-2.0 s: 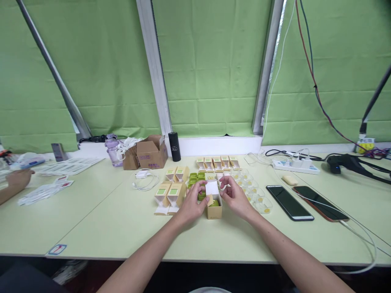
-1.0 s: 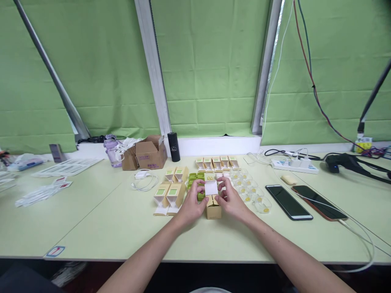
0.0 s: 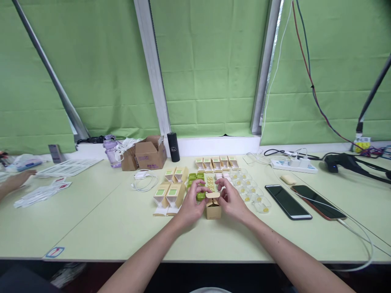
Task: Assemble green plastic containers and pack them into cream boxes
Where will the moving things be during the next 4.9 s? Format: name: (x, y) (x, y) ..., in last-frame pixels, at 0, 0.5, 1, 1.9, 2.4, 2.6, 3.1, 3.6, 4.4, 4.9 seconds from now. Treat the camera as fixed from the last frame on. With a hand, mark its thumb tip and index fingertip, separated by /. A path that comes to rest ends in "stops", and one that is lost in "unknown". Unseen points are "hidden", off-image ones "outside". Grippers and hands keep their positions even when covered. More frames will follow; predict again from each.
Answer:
cream cardboard box: (213, 208) (213, 208) (213, 209) (213, 209) (214, 207) (213, 207) (213, 206) (214, 205) (199, 164) (191, 160)
left hand: (208, 198)/(205, 185) (206, 198)/(209, 191) (209, 203)/(211, 204) (207, 206)/(208, 210) (204, 199)/(208, 197) (202, 198)/(206, 198) (201, 201)/(209, 197) (205, 200)/(211, 193) (199, 167)/(201, 158) (190, 160)/(192, 156)
right hand: (219, 198)/(215, 186) (218, 199)/(220, 200) (219, 206)/(218, 206) (222, 208)/(222, 212) (226, 207)/(218, 196) (227, 202)/(221, 193) (228, 202)/(218, 190) (230, 192)/(224, 188) (227, 190)/(222, 186) (224, 192)/(220, 189)

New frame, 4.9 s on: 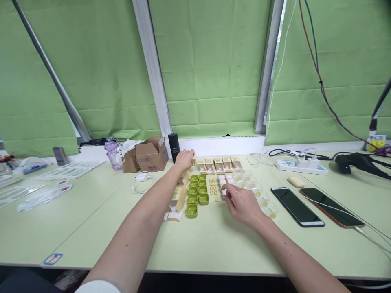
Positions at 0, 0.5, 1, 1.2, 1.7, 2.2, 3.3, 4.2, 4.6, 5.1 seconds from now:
green plastic container: (191, 212) (191, 212) (191, 212) (191, 212) (191, 212) (191, 212) (191, 212) (197, 213) (211, 184) (216, 185)
left hand: (191, 161)/(193, 157) (191, 166)/(193, 161) (194, 171)/(193, 166) (195, 171)/(193, 166) (191, 173)/(196, 166) (189, 171)/(194, 166) (190, 188)/(195, 189) (189, 216)/(190, 222) (206, 190)/(208, 195) (208, 190)/(210, 180)
right hand: (228, 196)/(224, 192) (225, 198)/(221, 193) (222, 200)/(217, 196) (221, 202)/(216, 198) (219, 204)/(215, 201) (219, 204)/(215, 201) (211, 214)/(210, 218) (214, 208)/(209, 206) (218, 196)/(217, 180) (220, 191)/(219, 178)

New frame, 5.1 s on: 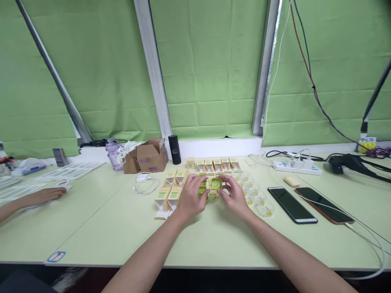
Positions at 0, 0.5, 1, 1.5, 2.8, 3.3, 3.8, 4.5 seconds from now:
green plastic container: (216, 184) (215, 185) (214, 184) (213, 186) (214, 188) (205, 178) stops
left hand: (208, 189)/(209, 179) (209, 190)/(213, 181) (209, 187)/(210, 180) (207, 184)/(209, 186) (211, 193)/(216, 182) (205, 185)/(201, 172) stops
right hand: (219, 190)/(218, 178) (217, 190)/(218, 179) (216, 193)/(217, 176) (216, 193)/(214, 181) (218, 187)/(214, 182) (218, 199)/(215, 200) (219, 199)/(217, 201) (223, 183)/(224, 181)

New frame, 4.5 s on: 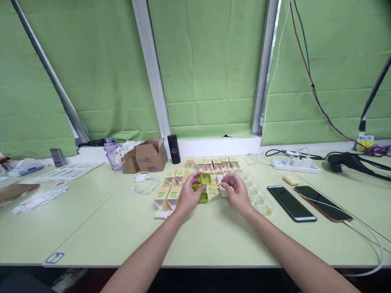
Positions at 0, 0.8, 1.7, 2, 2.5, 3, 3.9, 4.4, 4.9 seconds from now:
green plastic container: (205, 178) (208, 181) (211, 185) (211, 187) (212, 189) (212, 189) (211, 189) (213, 187) (216, 186)
small yellow ring piece: (219, 185) (221, 181) (217, 186) (217, 187) (215, 189) hidden hidden (208, 188) (208, 188)
left hand: (205, 186)/(202, 173) (206, 189)/(206, 176) (211, 192)/(210, 180) (212, 194)/(212, 182) (212, 196)/(214, 183) (212, 196)/(214, 184) (210, 195)/(214, 183) (213, 193)/(211, 179) (209, 187)/(209, 189)
right hand: (222, 182)/(224, 180) (222, 180)/(221, 180) (219, 187)/(215, 185) (219, 189)/(213, 188) (219, 189)/(213, 189) (217, 188)/(213, 190) (218, 190)/(211, 188) (218, 194)/(212, 180) (218, 191)/(216, 179)

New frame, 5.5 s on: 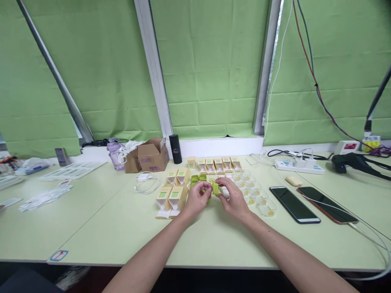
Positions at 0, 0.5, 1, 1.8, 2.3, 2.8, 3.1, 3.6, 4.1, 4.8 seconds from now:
left hand: (214, 188)/(211, 190) (214, 188)/(211, 190) (213, 187)/(210, 190) (213, 187)/(210, 189) (213, 186)/(210, 189) (210, 186)/(208, 189) (206, 186)/(206, 180) (214, 193)/(214, 180) stops

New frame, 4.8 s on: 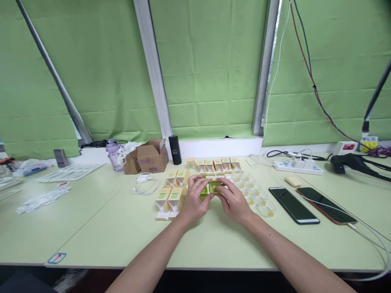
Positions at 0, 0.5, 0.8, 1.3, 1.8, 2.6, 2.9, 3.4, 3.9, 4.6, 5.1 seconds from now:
green plastic container: (214, 187) (215, 186) (215, 187) (214, 185) (216, 185) (205, 181) stops
white plastic insert: hidden hidden hidden hidden hidden hidden hidden (236, 200) (234, 200) (227, 181) (218, 175)
left hand: (213, 193)/(214, 180) (213, 193)/(213, 181) (214, 193)/(214, 181) (213, 190)/(212, 180) (210, 191)/(212, 178) (207, 186)/(205, 174) (207, 185)/(203, 174) (207, 184)/(201, 173) (205, 184)/(199, 172) (206, 186)/(200, 174) (206, 187)/(200, 174)
right hand: (220, 193)/(213, 189) (220, 194)/(212, 189) (220, 193)/(212, 188) (220, 192)/(215, 185) (221, 184)/(218, 185) (224, 187)/(221, 189) (223, 192)/(219, 195) (239, 185)/(232, 180) (237, 201)/(236, 196) (229, 180)/(228, 181) (222, 176)/(222, 174)

